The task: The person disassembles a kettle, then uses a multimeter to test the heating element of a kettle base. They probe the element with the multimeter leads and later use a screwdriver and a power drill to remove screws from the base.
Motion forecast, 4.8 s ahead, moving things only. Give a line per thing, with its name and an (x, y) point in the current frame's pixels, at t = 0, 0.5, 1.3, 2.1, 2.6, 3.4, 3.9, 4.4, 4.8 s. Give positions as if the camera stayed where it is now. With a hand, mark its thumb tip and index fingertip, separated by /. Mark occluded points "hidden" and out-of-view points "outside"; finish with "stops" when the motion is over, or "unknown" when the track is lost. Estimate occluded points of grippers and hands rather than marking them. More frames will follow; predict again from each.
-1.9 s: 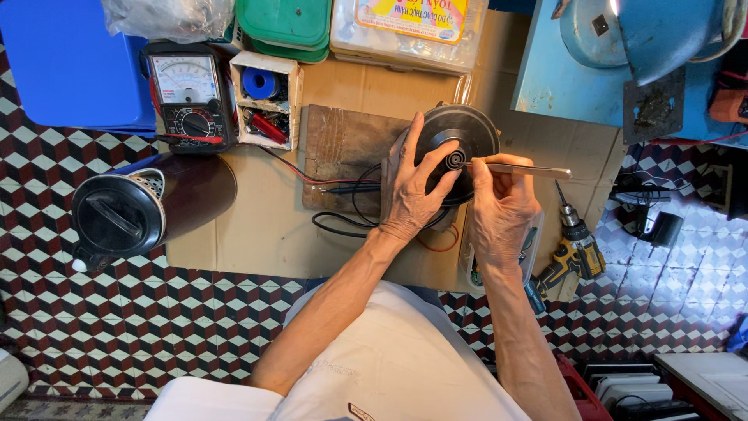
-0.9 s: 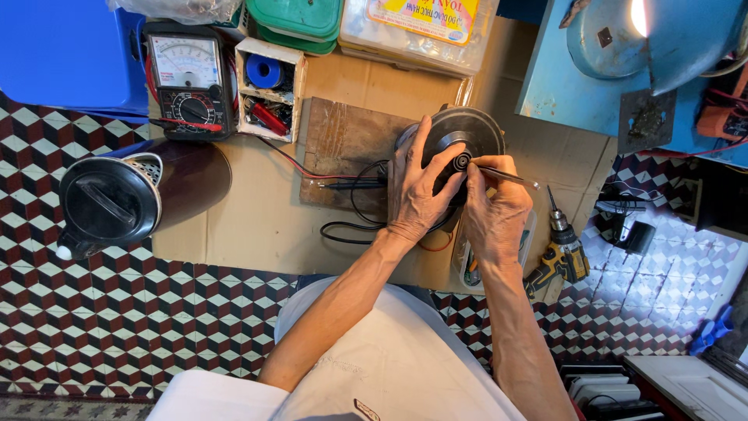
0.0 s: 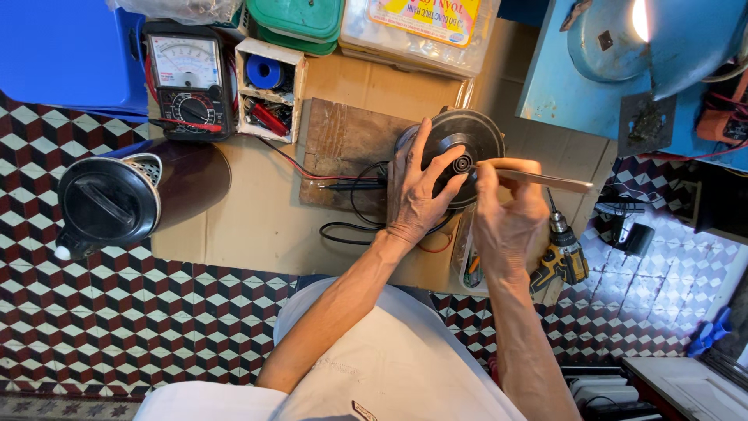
round black kettle power base: (462, 158) (470, 162) (473, 159) (470, 157) (470, 156) (473, 158) (474, 157) (476, 157) (425, 145)
metal tweezers: (533, 178) (539, 190) (530, 179) (519, 165) (510, 173) (523, 183) (526, 181) (535, 184) (570, 213)
left hand: (462, 179)/(460, 147) (464, 181)/(474, 154) (461, 180)/(471, 151) (460, 179)/(472, 150) (461, 178)/(473, 149) (464, 178)/(472, 151) (463, 175)/(469, 145) (469, 176)/(468, 148) (394, 153)/(394, 136)
right hand: (486, 167)/(494, 166) (500, 183)/(508, 172) (494, 173)/(503, 167) (486, 167)/(493, 161) (483, 171)/(488, 164) (494, 176)/(499, 168) (495, 175)/(499, 167) (505, 181)/(506, 173) (546, 217)/(533, 207)

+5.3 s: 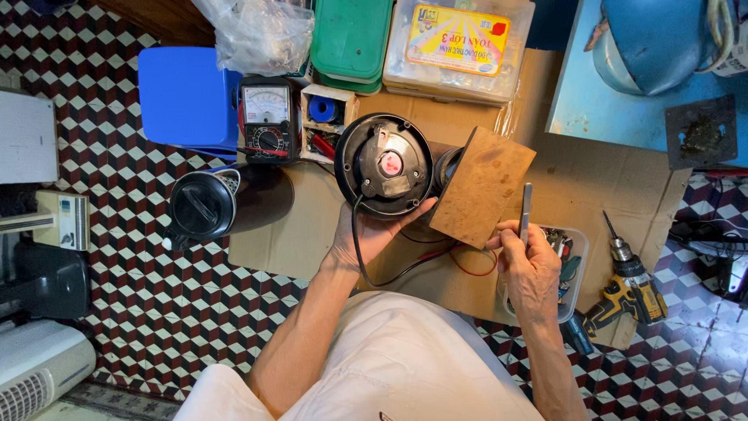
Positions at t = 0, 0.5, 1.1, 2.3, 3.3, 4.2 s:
round black kettle power base: (383, 165) (374, 190) (356, 216) (334, 211) (320, 234) (320, 234)
metal tweezers: (525, 218) (509, 251) (470, 290) (441, 288) (397, 273) hidden
dark maroon electric kettle: (230, 200) (230, 200) (230, 200) (230, 200) (230, 200) (195, 214)
wooden block stand: (480, 187) (480, 187) (480, 187) (480, 187) (480, 187) (475, 172)
left hand: (365, 176)/(400, 164) (343, 196)/(389, 188) (329, 227)/(368, 219) (334, 219)/(313, 213) (227, 270)/(213, 263) (144, 239)/(141, 233)
right hand: (508, 232)/(499, 230) (491, 265)/(484, 261) (457, 306)/(453, 301) (439, 304)/(444, 298) (407, 291)/(412, 267) (475, 214)/(494, 196)

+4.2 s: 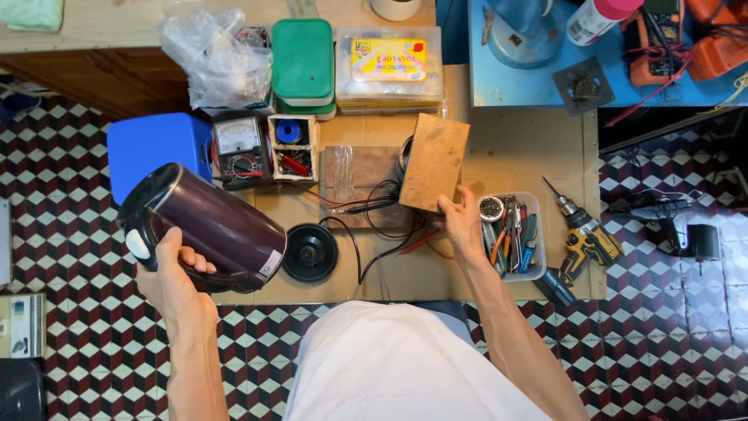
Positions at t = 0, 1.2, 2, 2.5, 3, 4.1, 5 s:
dark maroon electric kettle: (208, 228) (347, 210) (362, 211) (356, 210) (344, 216) (324, 185) (359, 189)
yellow and black cordless drill: (586, 241) (586, 241) (586, 241) (586, 241) (586, 241) (604, 260) (475, 264)
left hand: (174, 232)/(169, 231) (247, 222)/(277, 211) (274, 218)/(293, 212) (275, 211)/(291, 212) (279, 219)/(279, 210) (326, 192)/(311, 196) (344, 204)/(311, 170)
right hand: (443, 199)/(454, 187) (423, 223)/(404, 210) (387, 225)/(391, 200) (378, 227)/(386, 200) (378, 223)/(388, 199) (575, 272)/(590, 268) (442, 274)/(455, 252)

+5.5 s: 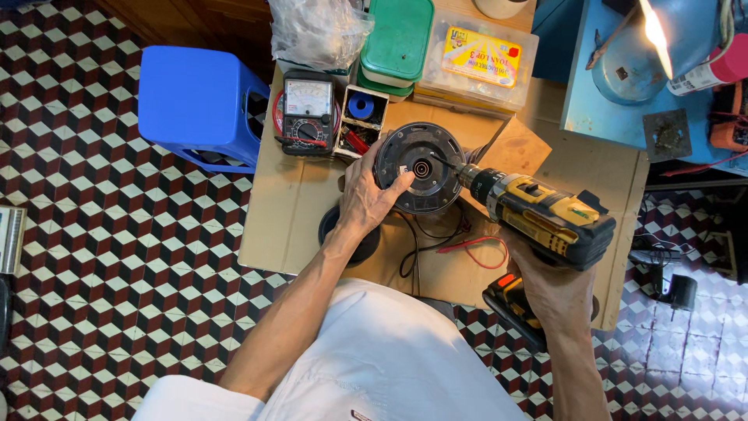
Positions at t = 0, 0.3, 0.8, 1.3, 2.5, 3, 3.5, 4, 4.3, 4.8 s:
yellow and black cordless drill: (542, 222) (537, 219) (533, 215) (537, 211) (549, 130) (545, 137) (544, 161) (565, 224) (559, 226) (553, 225)
left hand: (412, 181)/(380, 138) (415, 180)/(379, 138) (415, 181)/(381, 136) (412, 180)/(380, 134) (417, 182)/(397, 128) (438, 162)/(434, 143) (443, 159)/(435, 149) (429, 143)/(419, 129) (430, 146)/(419, 137) (431, 148)/(420, 137)
right hand: (506, 232)/(516, 222) (503, 232)/(514, 218) (502, 228)/(514, 214) (504, 226)/(529, 195) (519, 175)/(530, 153) (518, 183)/(523, 156) (522, 201)/(532, 160) (527, 249)/(544, 214) (522, 248)/(537, 217) (518, 248)/(532, 217)

